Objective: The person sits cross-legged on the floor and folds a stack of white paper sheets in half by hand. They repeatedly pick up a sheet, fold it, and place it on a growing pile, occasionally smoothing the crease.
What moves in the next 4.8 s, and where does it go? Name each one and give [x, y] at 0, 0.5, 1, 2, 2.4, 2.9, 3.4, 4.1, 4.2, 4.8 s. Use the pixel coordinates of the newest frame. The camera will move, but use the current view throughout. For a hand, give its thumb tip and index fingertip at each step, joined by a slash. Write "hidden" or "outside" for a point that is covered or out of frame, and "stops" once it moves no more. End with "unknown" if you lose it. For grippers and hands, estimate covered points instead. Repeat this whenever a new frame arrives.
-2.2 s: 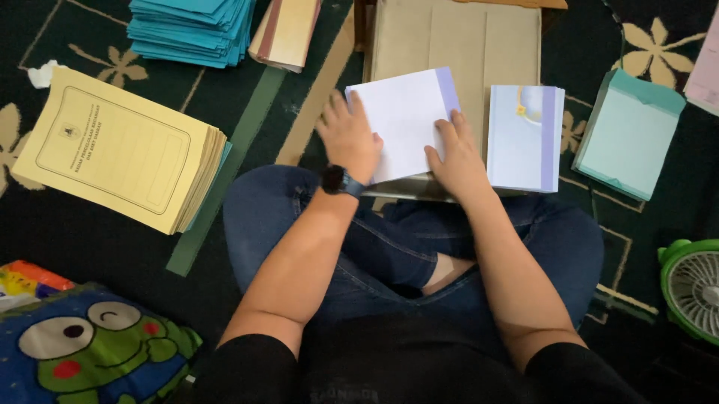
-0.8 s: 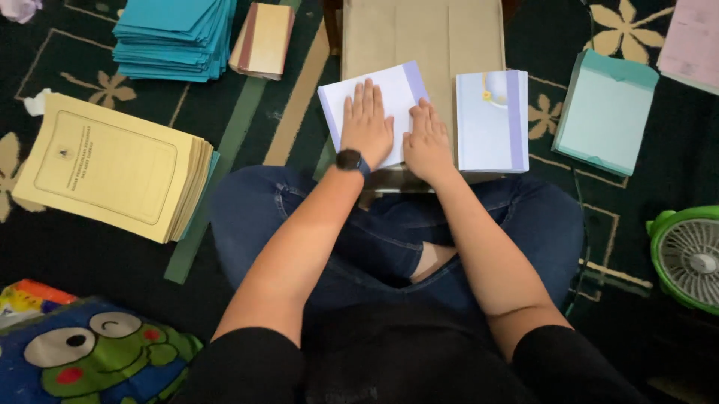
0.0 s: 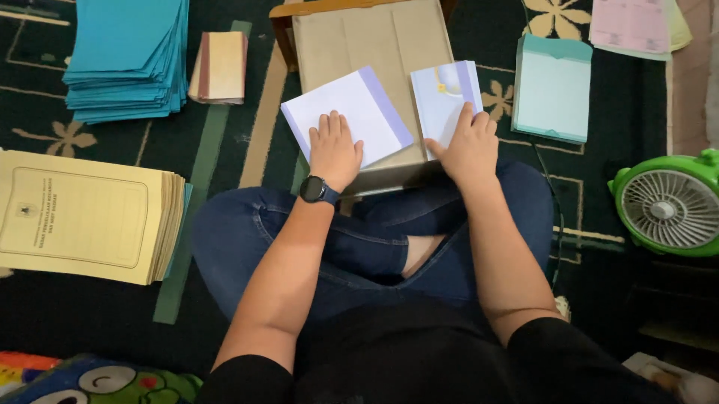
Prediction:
white and lavender folded sheet: [447, 107] [438, 106] [383, 119] [338, 119] [338, 122] [337, 125] [345, 123] stops
left hand: [360, 140]/[341, 117] [357, 142]/[343, 119] [341, 123]/[341, 118] [325, 127]/[322, 112] [341, 123]/[335, 103] [344, 127]/[332, 105] [343, 123]/[328, 96] [354, 108]/[337, 80] [361, 141]/[346, 111] [453, 122]/[422, 124]
right hand: [428, 144]/[470, 107] [448, 130]/[460, 104] [359, 162]/[350, 147] [400, 126]/[397, 107] [400, 129]/[397, 110] [385, 138]/[383, 115] [372, 153]/[363, 131] [390, 147]/[371, 126] [391, 148]/[370, 126] [546, 87]/[538, 75]

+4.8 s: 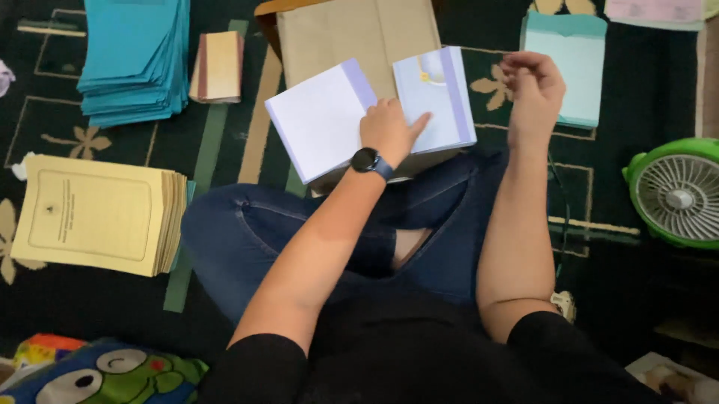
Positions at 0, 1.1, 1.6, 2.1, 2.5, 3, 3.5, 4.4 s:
white and lavender folded sheet: [434, 99] [442, 68] [354, 90] [328, 107] [312, 113] [320, 112] [318, 118] [319, 123]
lavender folded card with ring picture: hidden hidden hidden [434, 88] [425, 101] stops
left hand: [430, 113]/[401, 116] [410, 87]/[403, 80] [344, 119]/[313, 90] [308, 116]/[317, 133] [287, 127]/[292, 123] [274, 129]/[249, 113] [301, 130]/[293, 107] [316, 132]/[303, 108]
right hand: [520, 71]/[510, 59] [474, 84]/[470, 85] [381, 112]/[376, 115] [459, 87]/[465, 87] [384, 111]/[389, 91] [371, 116]/[367, 94] [374, 120]/[366, 100] [336, 144]/[323, 119]

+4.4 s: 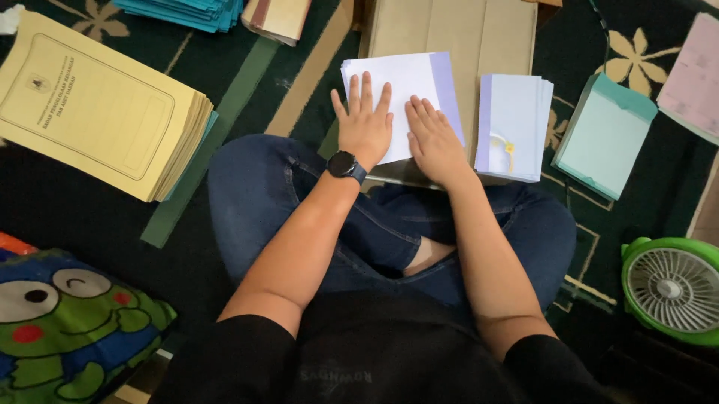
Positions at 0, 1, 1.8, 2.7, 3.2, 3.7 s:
stack of opened white sheets with purple edges: [402, 108] [412, 97] [440, 87] [399, 105] stops
left hand: [391, 114]/[389, 84] [373, 74]/[368, 62] [389, 84]/[362, 42] [373, 108]/[346, 93] [424, 138]/[417, 134] [428, 164]/[427, 167]
right hand: [411, 135]/[407, 104] [427, 108]/[475, 77] [479, 105]/[525, 64] [436, 106]/[456, 83] [396, 121]/[403, 86] [389, 121]/[400, 88]

